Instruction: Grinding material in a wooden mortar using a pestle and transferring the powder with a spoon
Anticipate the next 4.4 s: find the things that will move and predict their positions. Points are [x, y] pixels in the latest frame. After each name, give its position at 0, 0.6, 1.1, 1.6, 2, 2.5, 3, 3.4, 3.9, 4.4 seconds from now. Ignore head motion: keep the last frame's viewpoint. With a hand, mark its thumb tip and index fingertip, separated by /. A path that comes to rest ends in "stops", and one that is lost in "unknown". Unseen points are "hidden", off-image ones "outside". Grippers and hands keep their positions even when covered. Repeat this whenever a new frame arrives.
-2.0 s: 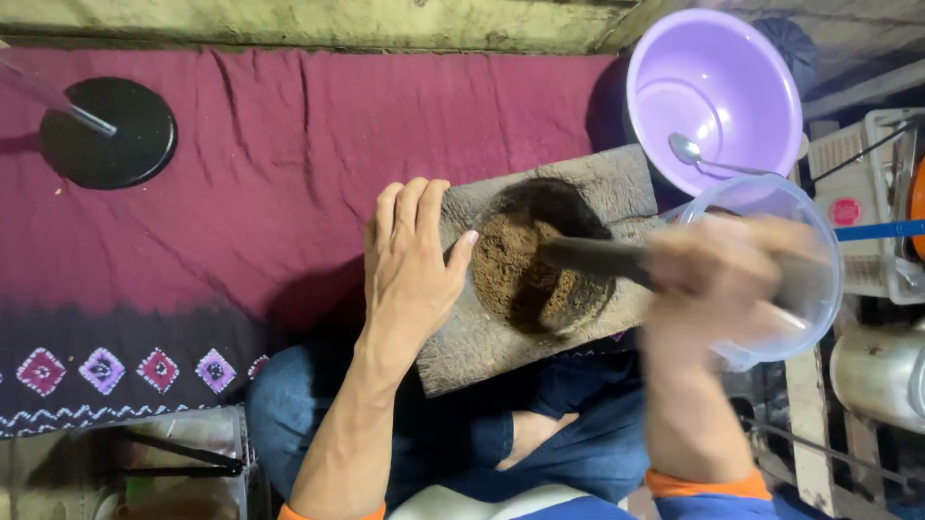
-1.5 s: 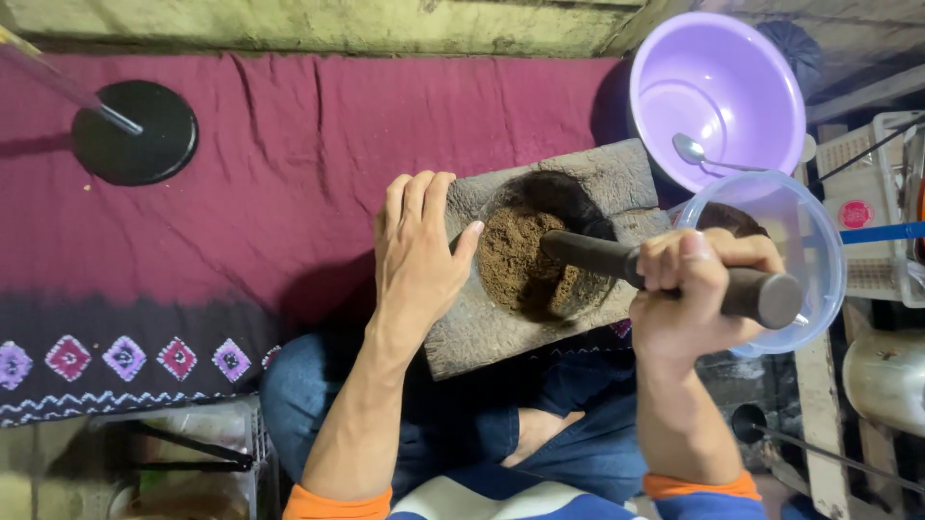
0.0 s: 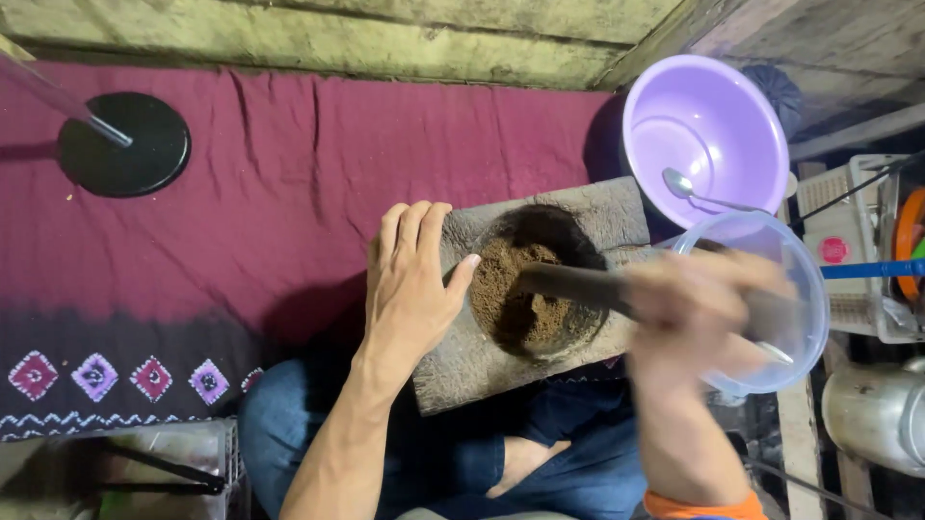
dark long pestle: [643, 296] [642, 314] [695, 262] [661, 251] [688, 312] [705, 339] [775, 358] [648, 286] [642, 282] [642, 325]
green wooden block: hidden hidden hidden hidden hidden hidden hidden hidden [650, 407] [577, 392]
left hand: [473, 260]/[445, 209] [468, 255]/[446, 211] [473, 259]/[444, 209] [474, 253]/[449, 207] [511, 217]/[467, 217] [585, 192]/[525, 221] [582, 201]/[526, 220] [576, 208]/[544, 213] [514, 425]/[505, 413] [576, 404]/[600, 374]
right hand: [710, 276]/[710, 316] [707, 290]/[717, 321] [790, 232]/[783, 281] [693, 220]/[715, 243] [684, 296]/[694, 337] [749, 365]/[712, 382] [899, 384]/outside [674, 230]/[675, 271] [646, 216]/[655, 247] [646, 273]/[653, 290]

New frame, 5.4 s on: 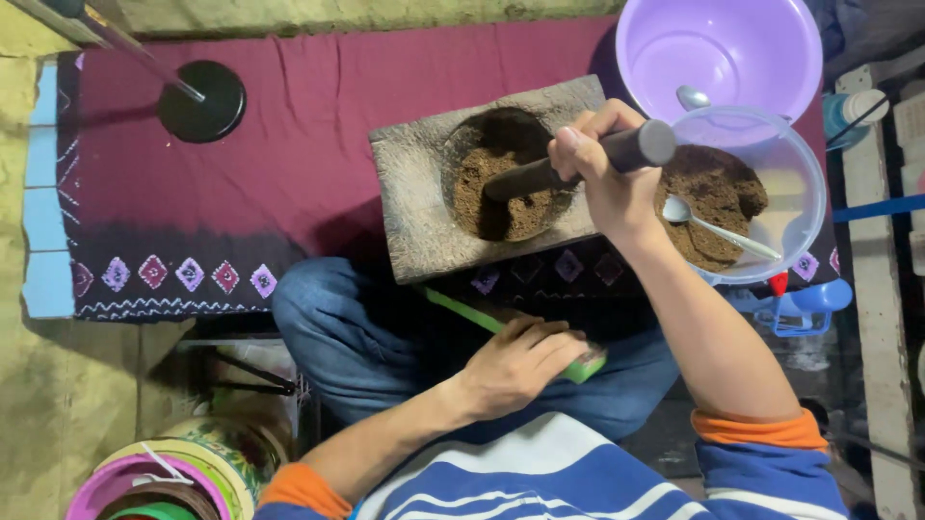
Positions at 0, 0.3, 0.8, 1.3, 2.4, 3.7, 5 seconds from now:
dark long pestle: [571, 168] [573, 176] [552, 172] [537, 193] [549, 245] [524, 207] [547, 218]
wooden block mortar: [499, 179] [499, 179] [499, 179] [499, 179] [496, 187] [470, 155] [477, 170]
green wooden block: [509, 331] [349, 392] [190, 154] [355, 178] [352, 162] stops
left hand: [560, 361]/[581, 340] [356, 413]/[324, 362] [111, 121]/[111, 98] [336, 103]/[325, 103] [402, 142]/[392, 132] [365, 165]/[356, 157] [363, 178]/[367, 172]
right hand: [565, 132]/[584, 155] [579, 142]/[602, 162] [566, 130]/[595, 148] [554, 170]/[576, 191] [565, 246]/[567, 237] [520, 201]/[510, 197] [541, 202]/[541, 195]

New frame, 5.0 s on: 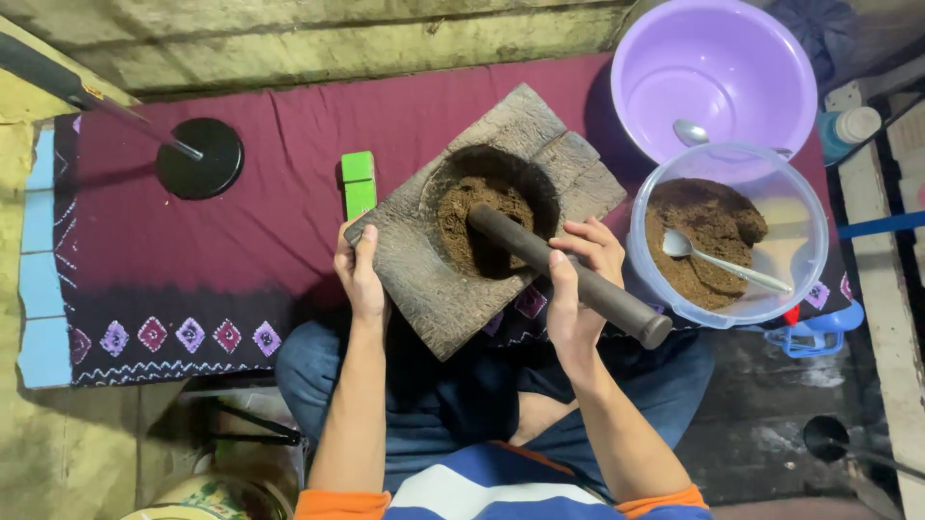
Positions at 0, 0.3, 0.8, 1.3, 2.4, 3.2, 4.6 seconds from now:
dark long pestle: [561, 269] [560, 264] [561, 265] [556, 260] [569, 169] [575, 182] [477, 142]
wooden block mortar: [486, 220] [480, 216] [479, 216] [483, 208] [460, 210] [458, 208] [409, 213]
left hand: [370, 228]/[373, 221] [371, 221]/[376, 220] [336, 212]/[378, 209] [351, 225]/[373, 222] [347, 235]/[372, 232] [350, 234]/[371, 221] [350, 285]/[330, 266]
right hand: [554, 253]/[553, 245] [542, 255]/[558, 237] [542, 278]/[591, 213] [559, 272]/[571, 248] [574, 148]/[604, 133] [579, 156]/[591, 146] [475, 117]/[475, 94]

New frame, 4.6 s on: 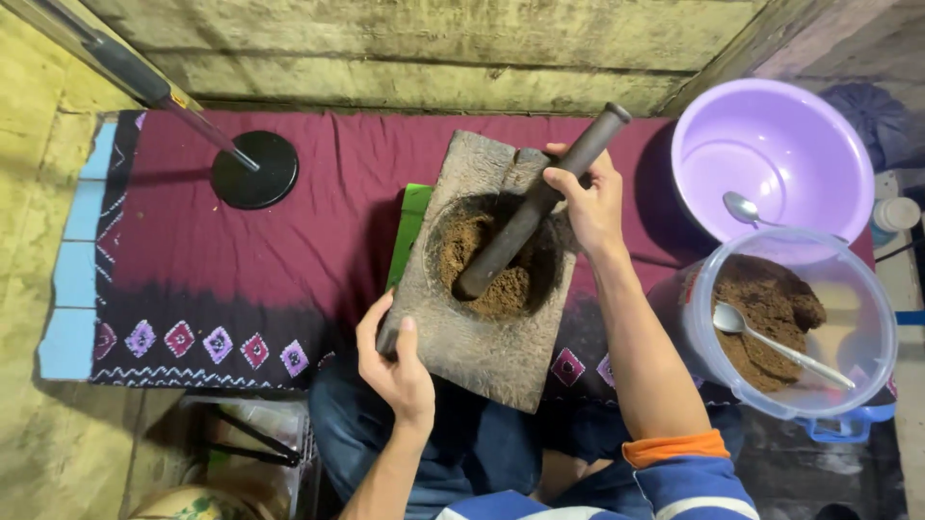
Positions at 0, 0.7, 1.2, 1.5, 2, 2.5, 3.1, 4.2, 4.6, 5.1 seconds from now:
dark long pestle: [545, 196] [598, 229] [602, 236] [582, 286] [584, 290] [578, 273] [673, 337] [644, 323] [694, 347] [714, 337]
wooden block mortar: [491, 269] [539, 283] [530, 278] [498, 272] [486, 267] [501, 272] [521, 276] [564, 288] [575, 296] [579, 293]
left hand: [406, 325]/[387, 303] [483, 346]/[460, 309] [464, 344]/[443, 303] [428, 331]/[407, 298] [428, 274]/[407, 239] [459, 249]/[439, 205] [488, 256]/[465, 205] [558, 274]/[540, 200] [553, 274]/[539, 200] [545, 274]/[538, 201]
right hand: [548, 173]/[549, 151] [605, 202]/[608, 186] [604, 212]/[611, 206] [605, 248]/[605, 258] [630, 254]/[626, 278] [586, 227]/[602, 258] [750, 327]/[731, 356] [660, 308]/[664, 336] [782, 355]/[723, 363] [821, 347]/[775, 358]

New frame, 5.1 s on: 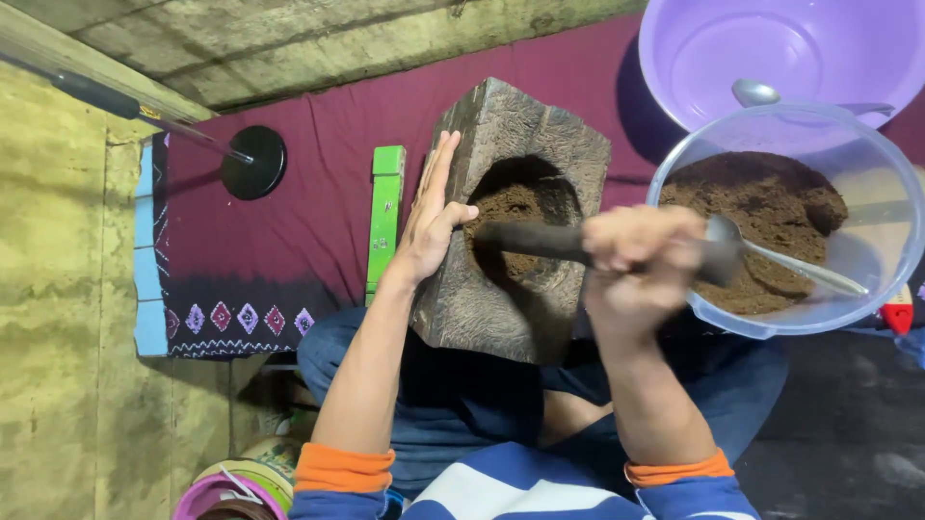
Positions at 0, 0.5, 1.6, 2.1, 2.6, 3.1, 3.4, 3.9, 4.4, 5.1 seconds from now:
dark long pestle: [600, 247] [599, 253] [630, 263] [586, 222] [618, 244] [571, 234] [575, 246] [585, 240] [614, 257] [611, 252]
wooden block mortar: [513, 225] [511, 227] [511, 226] [505, 219] [508, 223] [504, 220] [505, 223] [499, 222] stops
right hand: [718, 240]/[672, 261] [686, 235]/[641, 263] [754, 270]/[694, 286] [658, 198]/[644, 225] [742, 241]/[683, 262] [636, 214]/[621, 241] [658, 232]/[628, 256] [651, 221]/[634, 245] [735, 271]/[679, 282] [756, 285]/[678, 280]

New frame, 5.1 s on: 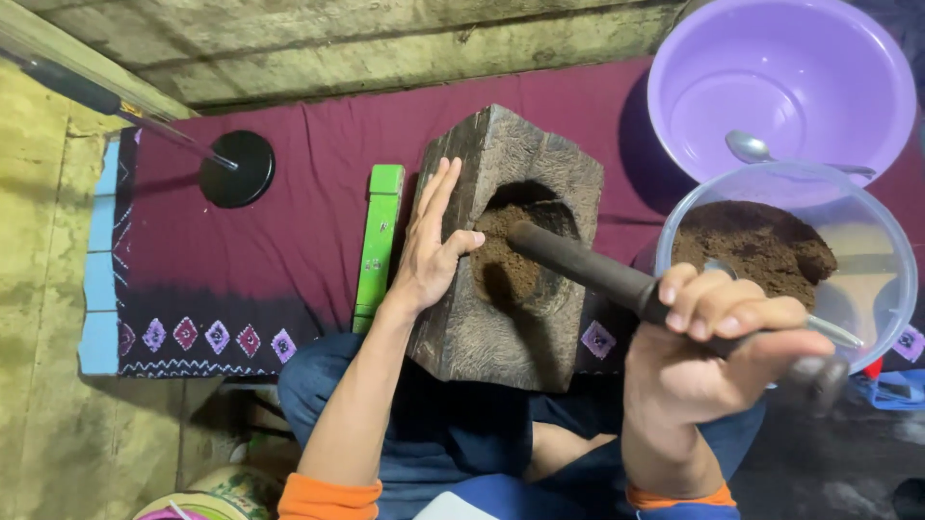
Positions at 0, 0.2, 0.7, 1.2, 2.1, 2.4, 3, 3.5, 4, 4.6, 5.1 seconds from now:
dark long pestle: [650, 299] [638, 297] [611, 284] [584, 240] [605, 267] [595, 275] [588, 286] [596, 321] [577, 265] [650, 345] [589, 322]
right hand: [808, 345]/[721, 333] [744, 334]/[687, 322] [700, 293]/[662, 300] [637, 218]/[627, 237] [663, 225]/[652, 259] [646, 225]/[640, 260] [638, 265]/[623, 291] [641, 329]/[648, 353] [582, 257]/[597, 280] [715, 362]/[712, 388] [615, 313]/[621, 340]

